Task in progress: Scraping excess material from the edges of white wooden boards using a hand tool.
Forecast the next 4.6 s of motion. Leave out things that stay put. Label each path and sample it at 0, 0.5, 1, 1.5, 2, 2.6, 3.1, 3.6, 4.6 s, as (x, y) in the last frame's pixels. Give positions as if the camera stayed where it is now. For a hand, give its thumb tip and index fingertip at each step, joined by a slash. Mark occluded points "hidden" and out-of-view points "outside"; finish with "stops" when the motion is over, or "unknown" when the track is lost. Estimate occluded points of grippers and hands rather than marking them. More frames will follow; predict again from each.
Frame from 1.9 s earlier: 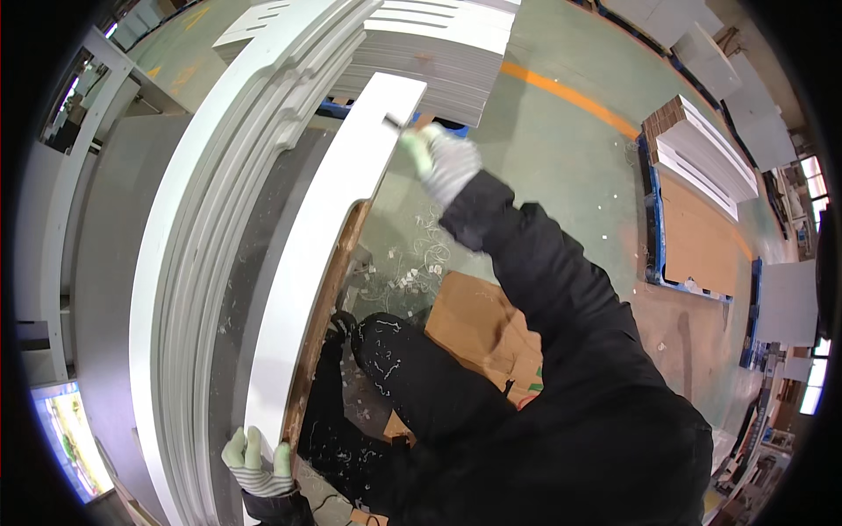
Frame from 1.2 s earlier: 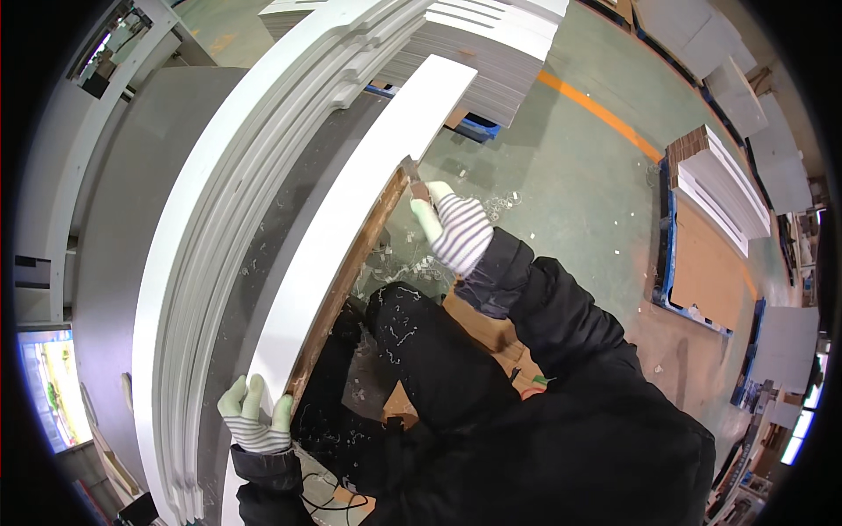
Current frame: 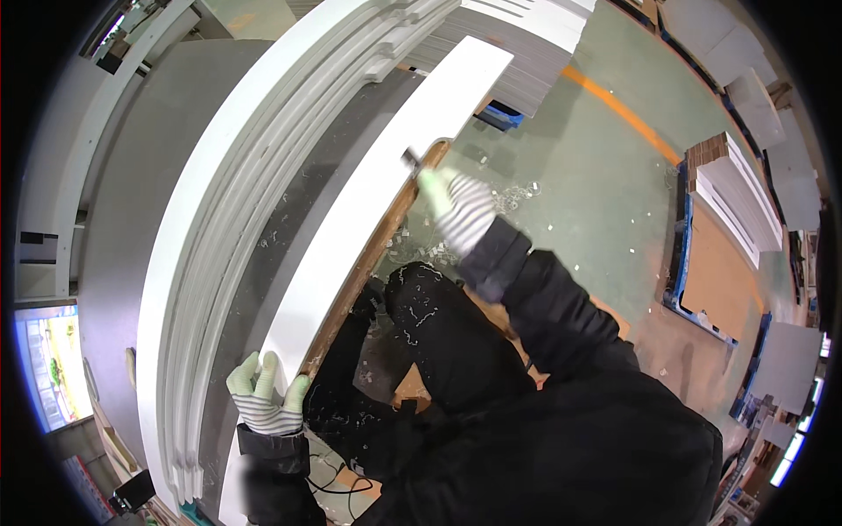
small metal hand scraper: (414, 163) (378, 215) (364, 229) (369, 231) (352, 253) (324, 343) (319, 345) (329, 358) (347, 308)
long white notched board: (345, 234) (357, 218) (344, 240) (337, 257) (331, 260) (336, 264) (334, 259) (334, 255) (336, 232)
left hand: (298, 381)/(267, 354) (319, 346)/(290, 316) (304, 386)/(267, 360) (310, 384)/(275, 360) (314, 391)/(272, 366) (327, 385)/(280, 356) (305, 413)/(272, 380) (310, 398)/(273, 360) (320, 407)/(272, 369)
right hand: (417, 177)/(424, 200) (381, 227)/(395, 244) (371, 234)/(381, 258) (378, 244)/(390, 256) (356, 262)/(374, 277) (334, 346)/(350, 339) (329, 345)/(347, 340) (332, 349)/(352, 345) (359, 319)/(381, 322)

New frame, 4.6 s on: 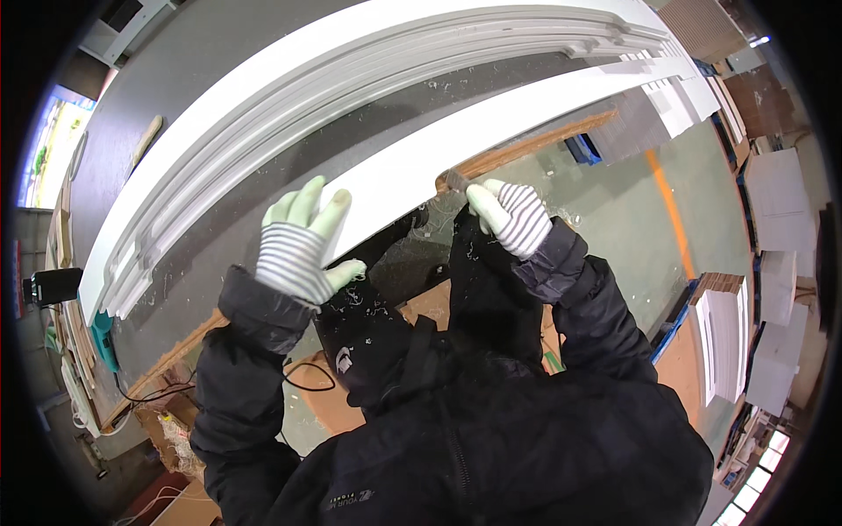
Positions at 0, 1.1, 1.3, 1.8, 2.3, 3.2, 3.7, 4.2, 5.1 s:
small metal hand scraper: (458, 183) (371, 239) (305, 321) (371, 237) (516, 153) (747, 184) (652, 147) (600, 135) (601, 106)
long white notched board: (507, 118) (487, 128) (473, 126) (487, 124) (498, 119) (664, 121) (329, 191) (448, 125) (451, 126)
left hand: (355, 265)/(346, 193) (330, 214)/(339, 199) (323, 218)/(334, 199) (319, 220)/(328, 202) (321, 241)/(325, 197) (482, 337)/(409, 191) (267, 257)/(290, 251) (320, 233)/(315, 192) (300, 254)/(288, 213)
right hand: (469, 195)/(473, 214) (360, 265)/(364, 269) (323, 315)/(325, 311) (376, 252)/(376, 243) (490, 175)/(489, 177) (704, 157)/(652, 56) (480, 157)/(454, 128) (597, 151)/(591, 151) (613, 112)/(607, 118)

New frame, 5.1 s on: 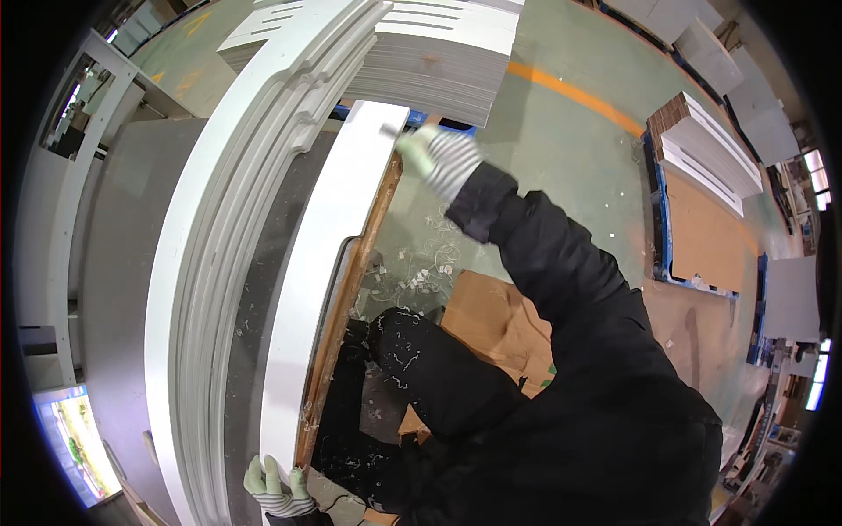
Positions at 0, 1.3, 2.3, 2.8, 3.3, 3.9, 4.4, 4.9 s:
small metal hand scraper: (393, 133) (393, 225) (342, 290) (331, 301) (327, 308) (308, 427) (311, 429) (310, 435)
long white notched board: (305, 283) (308, 309) (308, 325) (311, 315) (306, 322) (299, 330) (305, 331) (295, 345)
left hand: (294, 474)/(264, 460) (305, 469)/(273, 457) (306, 466)/(274, 455) (312, 441)/(277, 431) (316, 432)/(277, 419) (322, 432)/(278, 415) (321, 433)/(271, 415) (333, 457)/(276, 436)
right hand: (406, 129)/(413, 132) (387, 243)/(395, 239) (379, 302)/(372, 289) (339, 320)/(351, 317) (333, 323)/(336, 321) (325, 417)/(325, 399) (327, 421)/(318, 411) (324, 433)/(328, 419)

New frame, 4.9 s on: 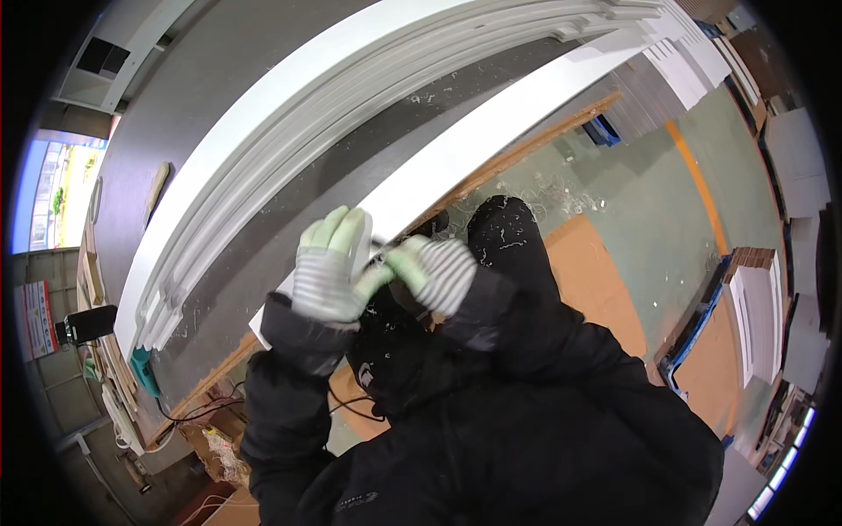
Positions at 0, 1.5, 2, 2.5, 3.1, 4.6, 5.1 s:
small metal hand scraper: (379, 246) (360, 256) (385, 242) (409, 224) (398, 247) (538, 153) (664, 75)
long white notched board: (454, 151) (447, 157) (451, 148) (459, 140) (465, 137) (474, 135) (442, 138)
left hand: (384, 283)/(353, 220) (328, 313)/(310, 256) (349, 290)/(328, 232) (334, 307)/(322, 252) (324, 273)/(331, 246) (344, 285)/(322, 243) (178, 365)/(163, 351)
right hand: (403, 250)/(406, 245) (375, 262)/(393, 265) (393, 262)/(413, 260) (418, 238)/(436, 246) (389, 268)/(402, 276) (519, 171)/(529, 172) (625, 55)/(615, 65)

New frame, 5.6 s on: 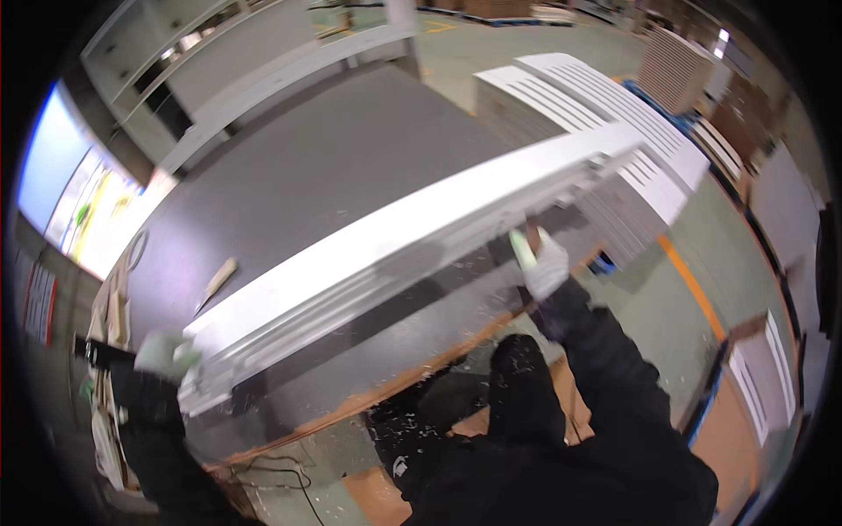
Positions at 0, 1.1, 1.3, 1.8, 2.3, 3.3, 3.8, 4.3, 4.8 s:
small metal hand scraper: (531, 233) (508, 273) (504, 267) (586, 305) (605, 257) (641, 218) (583, 261) (581, 264) (579, 266)
long white notched board: (401, 226) (434, 179) stops
long white notched board: hidden (418, 181) (395, 117) (473, 277) (492, 282) (491, 277) (491, 281) (488, 291) (490, 289)
left hand: (198, 354)/(187, 344) (321, 243)/(306, 220) (279, 201)/(259, 157) (331, 399)/(309, 348) (401, 371)/(398, 333) (382, 387)/(373, 350) (391, 385)/(381, 346) stops
right hand: (516, 234)/(521, 241) (495, 273)/(499, 268) (495, 268)/(503, 263) (579, 316)/(577, 309) (609, 269)/(605, 272) (638, 224)/(635, 235) (588, 271)/(577, 283) (577, 278)/(575, 284) (573, 285)/(580, 274)

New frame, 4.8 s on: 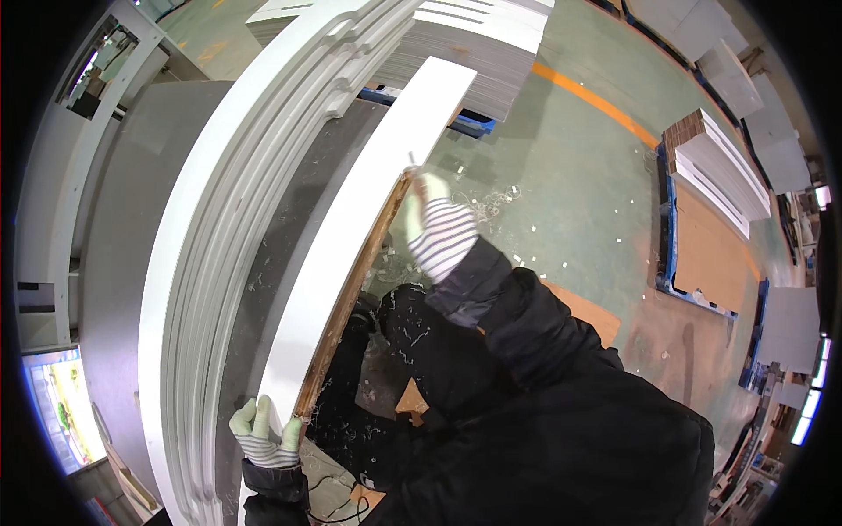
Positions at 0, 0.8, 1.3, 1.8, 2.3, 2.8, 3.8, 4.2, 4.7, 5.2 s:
small metal hand scraper: (416, 168) (401, 178) (339, 301) (343, 274) (329, 304) (330, 313) (337, 308) (350, 265) (319, 387) (338, 387)
long white notched board: (329, 256) (328, 266) (321, 288) (327, 274) (312, 290) (310, 308) (311, 321) (313, 305) (308, 298) (306, 290)
left hand: (299, 424)/(260, 399) (299, 422)/(260, 397) (297, 420)/(263, 395) (315, 380)/(281, 358) (310, 408)/(276, 390) (310, 416)/(268, 399) (322, 444)/(271, 421) (323, 455)/(273, 432) (318, 442)/(272, 419) (317, 427)/(268, 400)
right hand: (421, 197)/(424, 176) (424, 206)/(414, 191) (377, 304)/(360, 296) (348, 285)/(368, 295) (338, 314)/(352, 317) (335, 321)/(353, 325) (342, 323)/(355, 327) (349, 287)/(361, 301) (327, 395)/(351, 385) (333, 398)/(356, 379)

